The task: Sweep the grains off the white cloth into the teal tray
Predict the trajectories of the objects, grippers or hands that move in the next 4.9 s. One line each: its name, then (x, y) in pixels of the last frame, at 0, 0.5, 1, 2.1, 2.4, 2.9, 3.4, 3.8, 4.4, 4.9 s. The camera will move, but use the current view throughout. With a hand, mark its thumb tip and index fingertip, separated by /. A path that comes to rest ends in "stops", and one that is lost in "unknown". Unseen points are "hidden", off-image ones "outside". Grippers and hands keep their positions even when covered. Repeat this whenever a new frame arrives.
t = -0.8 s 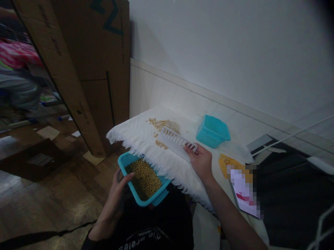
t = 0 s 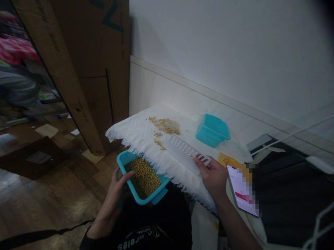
white slotted plastic scraper: (186, 153) (188, 156) (187, 155) (185, 154) (178, 153) (174, 158) (181, 152) (178, 152) (178, 156) (175, 155)
right hand: (194, 156)/(195, 158) (195, 159)/(196, 161) (194, 158)/(194, 160) (190, 160)/(191, 161) (184, 157)/(185, 157) (182, 163)/(180, 163) (188, 156)/(189, 157) (185, 158)/(185, 159) (186, 161)/(186, 162) (183, 162)/(182, 162)

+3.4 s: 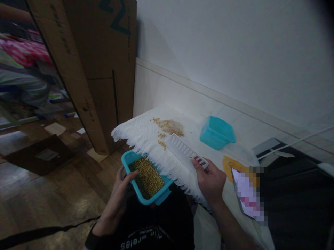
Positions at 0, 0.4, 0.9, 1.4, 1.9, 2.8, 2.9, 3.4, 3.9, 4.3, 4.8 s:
white slotted plastic scraper: (186, 153) (183, 153) (183, 157) (180, 156) (174, 158) (186, 155) (188, 151) (183, 151) (180, 152) (177, 148) (171, 153)
right hand: (193, 158)/(193, 158) (190, 160)/(190, 160) (191, 163)/(191, 164) (188, 163)/(187, 164) (183, 163)/(180, 163) (193, 156)/(193, 160) (195, 152)/(195, 156) (191, 154)/(191, 157) (188, 154)/(187, 157) (183, 151)/(184, 154) (178, 158)/(177, 159)

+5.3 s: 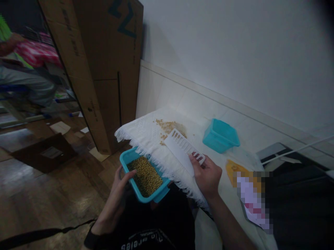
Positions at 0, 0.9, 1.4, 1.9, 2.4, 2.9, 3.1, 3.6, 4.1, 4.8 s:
teal tray of soybeans: (146, 175) (146, 175) (142, 172) (140, 171) (139, 171) (138, 170) (139, 170) (143, 174) (143, 175) (144, 178)
white slotted plastic scraper: (183, 151) (180, 152) (174, 154) (180, 146) (175, 146) (169, 145) (163, 153) (176, 150) (193, 147) (181, 138)
left hand: (137, 169)/(127, 163) (137, 169)/(128, 162) (134, 166)/(126, 160) (132, 165)/(122, 160) (132, 165)/(122, 159) (131, 164)/(122, 158) (130, 164)/(122, 158) (134, 167)/(126, 162) (134, 169)/(126, 162) (135, 171)/(127, 166)
right hand: (190, 154)/(191, 157) (187, 155)/(187, 158) (181, 158)/(181, 160) (186, 149)/(187, 153) (181, 148)/(182, 152) (175, 150)/(176, 152) (171, 157)/(171, 157) (183, 151)/(183, 152) (198, 145)/(200, 147) (187, 137)/(189, 143)

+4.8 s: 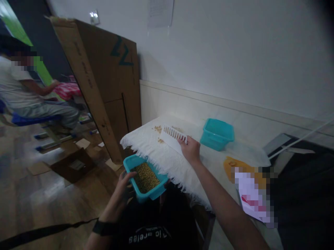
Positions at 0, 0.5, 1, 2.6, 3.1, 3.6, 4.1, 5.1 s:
white slotted plastic scraper: (173, 140) (174, 140) (171, 141) (175, 144) (174, 144) (172, 146) (168, 146) (170, 144)
pile of loose yellow grains: (160, 130) (161, 131) (159, 132) (159, 134) (158, 134) (158, 133) (172, 133) (156, 132)
right hand: (179, 138)/(181, 143) (179, 139)/(180, 143) (176, 141)/(177, 144) (181, 142)/(184, 146) (180, 142)/(183, 146) (179, 143)/(181, 147) (173, 145)/(175, 147) (175, 143)/(176, 143)

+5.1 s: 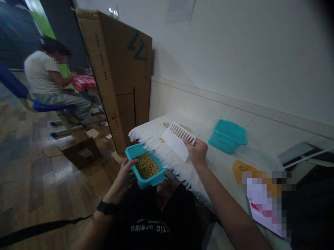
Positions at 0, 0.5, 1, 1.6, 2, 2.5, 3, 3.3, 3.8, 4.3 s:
teal tray of soybeans: (146, 166) (146, 166) (144, 163) (143, 161) (143, 161) (143, 162) stops
white slotted plastic scraper: (178, 140) (179, 142) (176, 141) (167, 145) (182, 136) (178, 135) (180, 133) (177, 133) (171, 133) (167, 135)
pile of loose yellow grains: (166, 126) (167, 126) (181, 126) (175, 129) (165, 125) (163, 124) (164, 124) (163, 123) (160, 122) (174, 125)
left hand: (139, 159)/(134, 157) (138, 159)/(134, 158) (137, 157)/(133, 155) (136, 154)/(131, 153) (136, 154)/(131, 153) (134, 155)/(129, 154) stops
right hand: (184, 139)/(185, 140) (186, 140)/(186, 141) (181, 140)/(182, 141) (174, 142)/(176, 143) (187, 134)/(188, 136) (182, 132)/(185, 134) (184, 130)/(186, 133) (181, 131)/(183, 134) (175, 130)/(177, 133) (171, 134)/(173, 137)

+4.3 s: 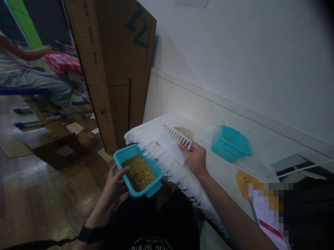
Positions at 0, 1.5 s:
white slotted plastic scraper: (174, 143) (166, 145)
right hand: (179, 143)/(179, 145) (172, 149)/(171, 154)

